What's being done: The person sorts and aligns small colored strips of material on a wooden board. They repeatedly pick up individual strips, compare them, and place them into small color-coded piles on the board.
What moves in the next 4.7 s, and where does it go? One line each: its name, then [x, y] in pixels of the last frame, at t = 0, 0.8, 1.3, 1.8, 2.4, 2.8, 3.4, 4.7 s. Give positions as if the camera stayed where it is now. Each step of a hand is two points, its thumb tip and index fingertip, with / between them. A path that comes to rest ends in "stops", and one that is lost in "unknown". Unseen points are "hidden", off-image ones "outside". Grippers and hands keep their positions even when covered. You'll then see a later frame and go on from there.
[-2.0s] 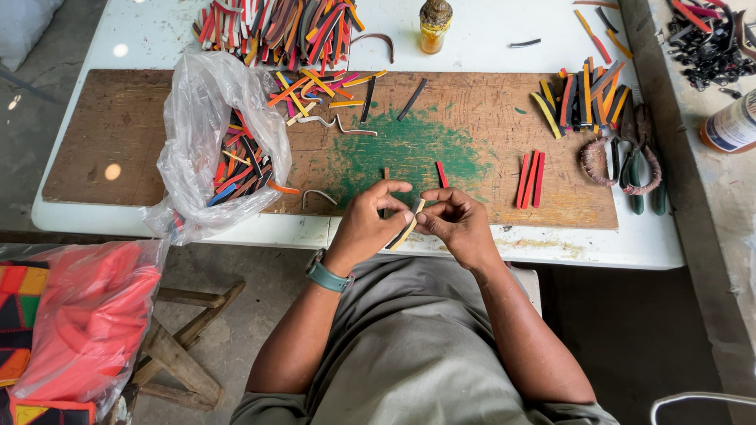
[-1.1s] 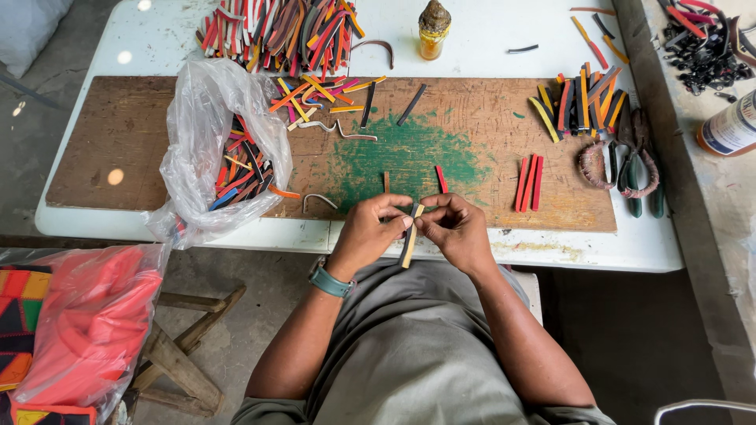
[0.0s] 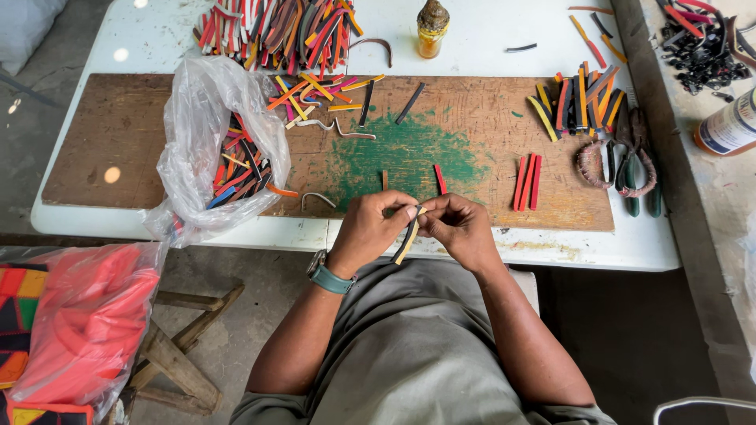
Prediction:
black strip: [405, 236] [406, 235] [411, 239] [415, 224] [417, 218] hidden hidden hidden
pale yellow strip: [411, 237] [413, 235] [417, 240] [421, 222] [423, 216] hidden hidden hidden
dark grey strip: [410, 103] [410, 103] [410, 103] [410, 103] [410, 103] [410, 103] [447, 105] [383, 203]
left hand: [411, 211]/[412, 206] [410, 208]/[411, 205] [413, 207]/[414, 203] [414, 203]/[413, 188] [416, 206]/[406, 179] [380, 196]/[373, 188] [429, 111]/[431, 112] [384, 218]/[386, 200]
right hand: [426, 216]/[424, 210] [424, 211]/[420, 209] [421, 211]/[424, 211] [426, 221]/[429, 201] [435, 205]/[437, 195] [594, 87]/[597, 80] [602, 123]/[605, 108] [407, 209]/[404, 200]

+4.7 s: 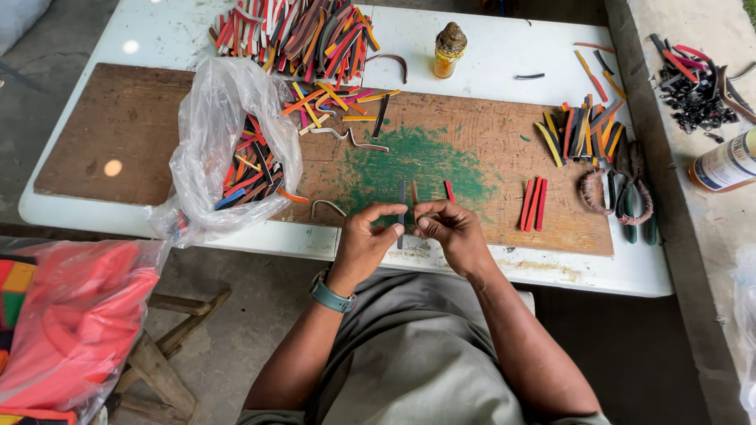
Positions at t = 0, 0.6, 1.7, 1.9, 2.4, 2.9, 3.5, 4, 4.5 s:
tan brown strip: [415, 198] [410, 210] [494, 190] [499, 196] [488, 208] [490, 211] [469, 201] [469, 191] [460, 193]
orange-red strip: [455, 224] [455, 224] [455, 224] [455, 224] [450, 233] [449, 235] [441, 197] [425, 174] [439, 185]
left hand: [399, 229]/[403, 210] [402, 231]/[406, 201] [403, 207]/[405, 193] [444, 208]/[462, 205] [448, 221]/[446, 223] [456, 229]/[452, 228] [446, 202]/[443, 198] [422, 183]/[426, 173] [450, 196]/[441, 164]
right hand: [421, 221]/[418, 212] [412, 241]/[413, 204] [491, 213]/[498, 176] [492, 218]/[504, 179] [483, 224]/[494, 189] [486, 222]/[499, 190] [462, 213]/[480, 178] [463, 208]/[477, 175] [453, 215]/[463, 177]

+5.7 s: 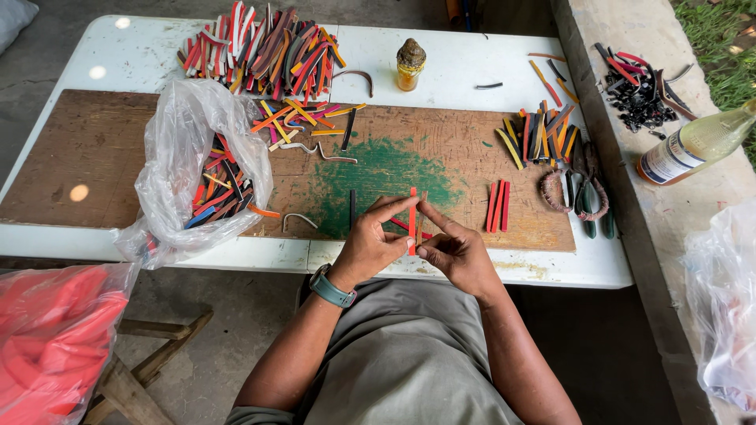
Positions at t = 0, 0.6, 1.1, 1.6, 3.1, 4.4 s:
orange-red strip: [412, 220] [409, 223] [409, 224] [411, 223] [406, 226] [406, 241]
left hand: [409, 239]/[419, 194] [406, 245]/[418, 197] [406, 247]/[417, 198] [407, 246]/[416, 197] [400, 244]/[401, 200] [399, 243]/[410, 215]

